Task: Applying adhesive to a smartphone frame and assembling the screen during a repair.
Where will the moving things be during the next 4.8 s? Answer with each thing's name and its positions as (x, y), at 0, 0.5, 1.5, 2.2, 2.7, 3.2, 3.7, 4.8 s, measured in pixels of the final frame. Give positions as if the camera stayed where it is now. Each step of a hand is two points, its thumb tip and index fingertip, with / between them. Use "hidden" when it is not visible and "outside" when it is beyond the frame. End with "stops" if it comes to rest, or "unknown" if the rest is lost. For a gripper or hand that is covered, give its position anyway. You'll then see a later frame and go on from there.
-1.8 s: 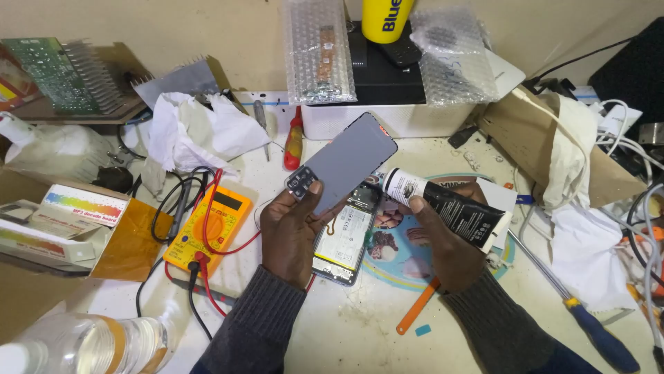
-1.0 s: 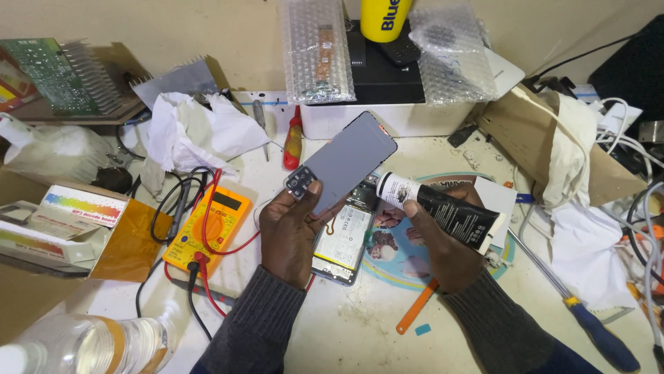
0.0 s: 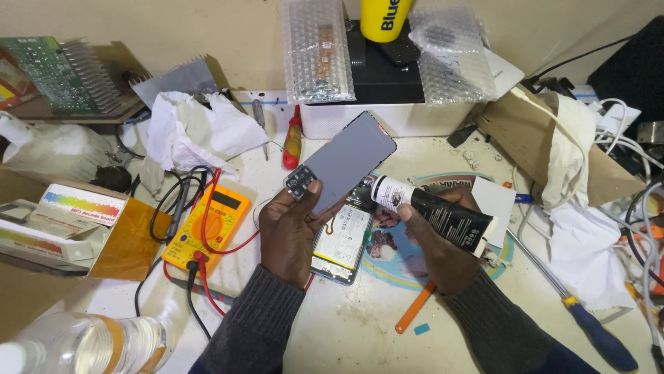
right hand: (404, 206)/(429, 211) (405, 206)/(428, 211) (401, 208)/(424, 209) (401, 220)/(406, 203) (398, 219)/(406, 205) (397, 217)/(408, 205) (397, 217)/(411, 208) (395, 214)/(416, 213)

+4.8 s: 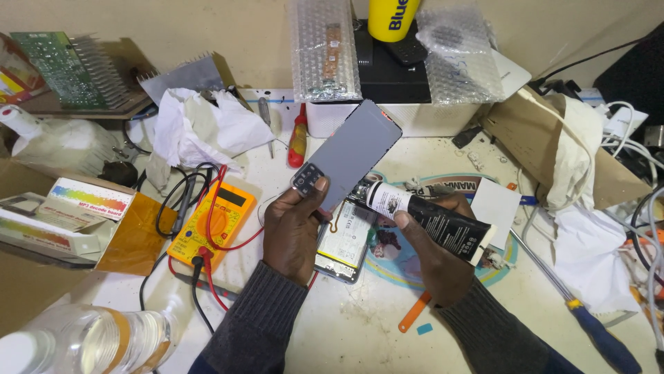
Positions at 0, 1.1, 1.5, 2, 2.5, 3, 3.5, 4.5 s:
black and white adhesive tube: (427, 218) (421, 223) (421, 223) (419, 224) (414, 230) (414, 231) (412, 231) (408, 235)
right hand: (401, 213)/(421, 213) (396, 215)/(420, 217) (399, 218)/(421, 219) (398, 221)/(422, 221) (388, 226)/(414, 225) (390, 228)/(414, 225) (388, 229)/(413, 225) (381, 235)/(402, 228)

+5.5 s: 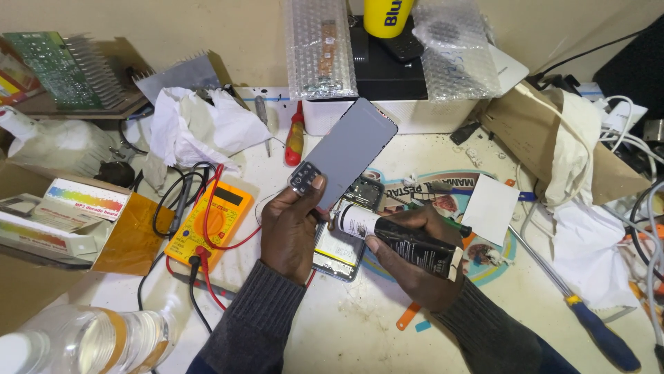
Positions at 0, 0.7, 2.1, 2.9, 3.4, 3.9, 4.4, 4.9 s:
phone back cover, grey inside and iridescent blue outside: (344, 153) (344, 153) (256, 203) (249, 217) (233, 219) (229, 224) (239, 222) (326, 170)
black and white adhesive tube: (397, 239) (396, 241) (443, 206) (440, 209) (438, 211) (437, 211) (438, 212) (444, 214)
left hand: (322, 180)/(322, 182) (322, 181)/(322, 181) (270, 207)/(291, 213) (256, 271)/(293, 230) (232, 219)/(268, 239) (257, 226)/(264, 246) (241, 223)/(281, 247) (318, 207)/(325, 178)
right hand: (370, 241)/(392, 227) (367, 243)/(389, 229) (403, 221)/(423, 211) (402, 223)/(420, 209) (402, 224)/(416, 208) (406, 227)/(415, 211) (405, 224)/(408, 207) (414, 215)/(439, 204)

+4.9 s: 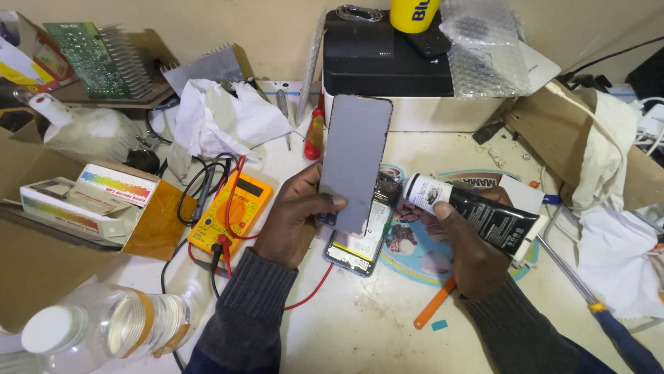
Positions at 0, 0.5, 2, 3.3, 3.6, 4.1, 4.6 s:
phone back cover, grey inside and iridescent blue outside: (354, 164) (344, 160) (343, 160) (334, 167) (349, 168) (408, 166) (412, 162)
black and white adhesive tube: (470, 213) (451, 224) (470, 206) (496, 202) (554, 183) (515, 178) (518, 152)
small white card: (523, 197) (523, 197) (523, 197) hidden hidden hidden (521, 218)
left hand: (344, 200)/(351, 172) (347, 188)/(343, 177) (349, 186)/(345, 176) (361, 186)/(344, 178) (367, 175)/(338, 191) (422, 159)/(421, 165) (418, 161)/(425, 162)
right hand: (439, 213)/(465, 203) (436, 223)/(454, 218) (455, 217)/(449, 208) (483, 205)/(457, 207) (528, 178)/(534, 189) (494, 200)/(501, 200) (487, 162)/(498, 166)

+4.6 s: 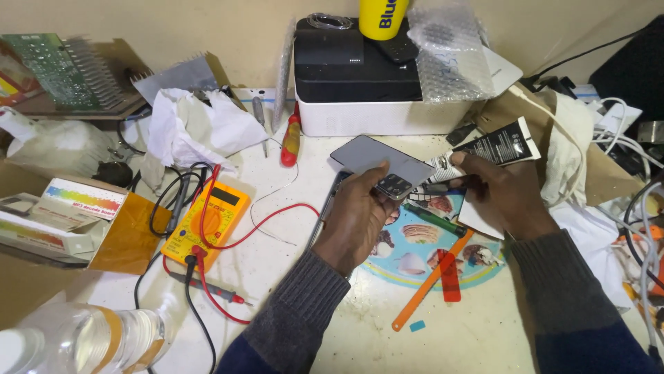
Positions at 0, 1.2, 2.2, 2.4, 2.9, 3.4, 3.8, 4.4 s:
phone back cover, grey inside and iridescent blue outside: (381, 166) (369, 163) (302, 173) (308, 173) (290, 176) stops
black and white adhesive tube: (482, 153) (513, 162) (445, 202) (449, 200) (429, 226) (423, 229) stops
small white card: (479, 218) (463, 199) stops
left hand: (386, 165)/(394, 166) (377, 164)/(372, 167) (325, 202)/(318, 205) (323, 200)/(325, 202) (322, 193)/(317, 207) (323, 194)/(315, 216) (323, 194)/(311, 215) (321, 196)/(313, 210)
right hand: (455, 163)/(465, 167) (540, 142)/(508, 153) (435, 210)/(422, 214) (442, 203)/(426, 212) (407, 234)/(405, 223) (405, 235)/(402, 225) (406, 232)/(399, 224) (402, 237)/(401, 223)

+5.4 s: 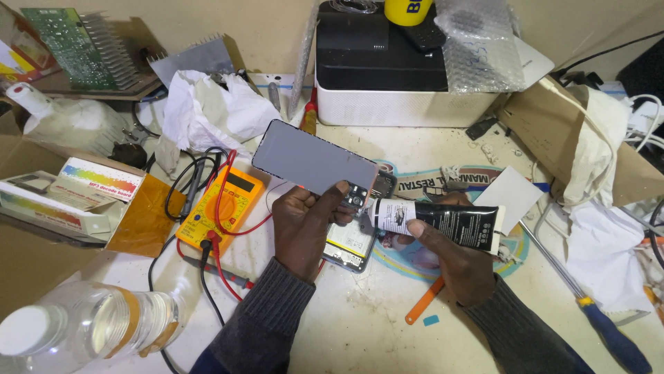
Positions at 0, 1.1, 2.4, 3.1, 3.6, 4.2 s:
right hand: (420, 233)/(424, 220) (421, 234)/(427, 222) (420, 234)/(430, 224) (422, 234)/(433, 226) stops

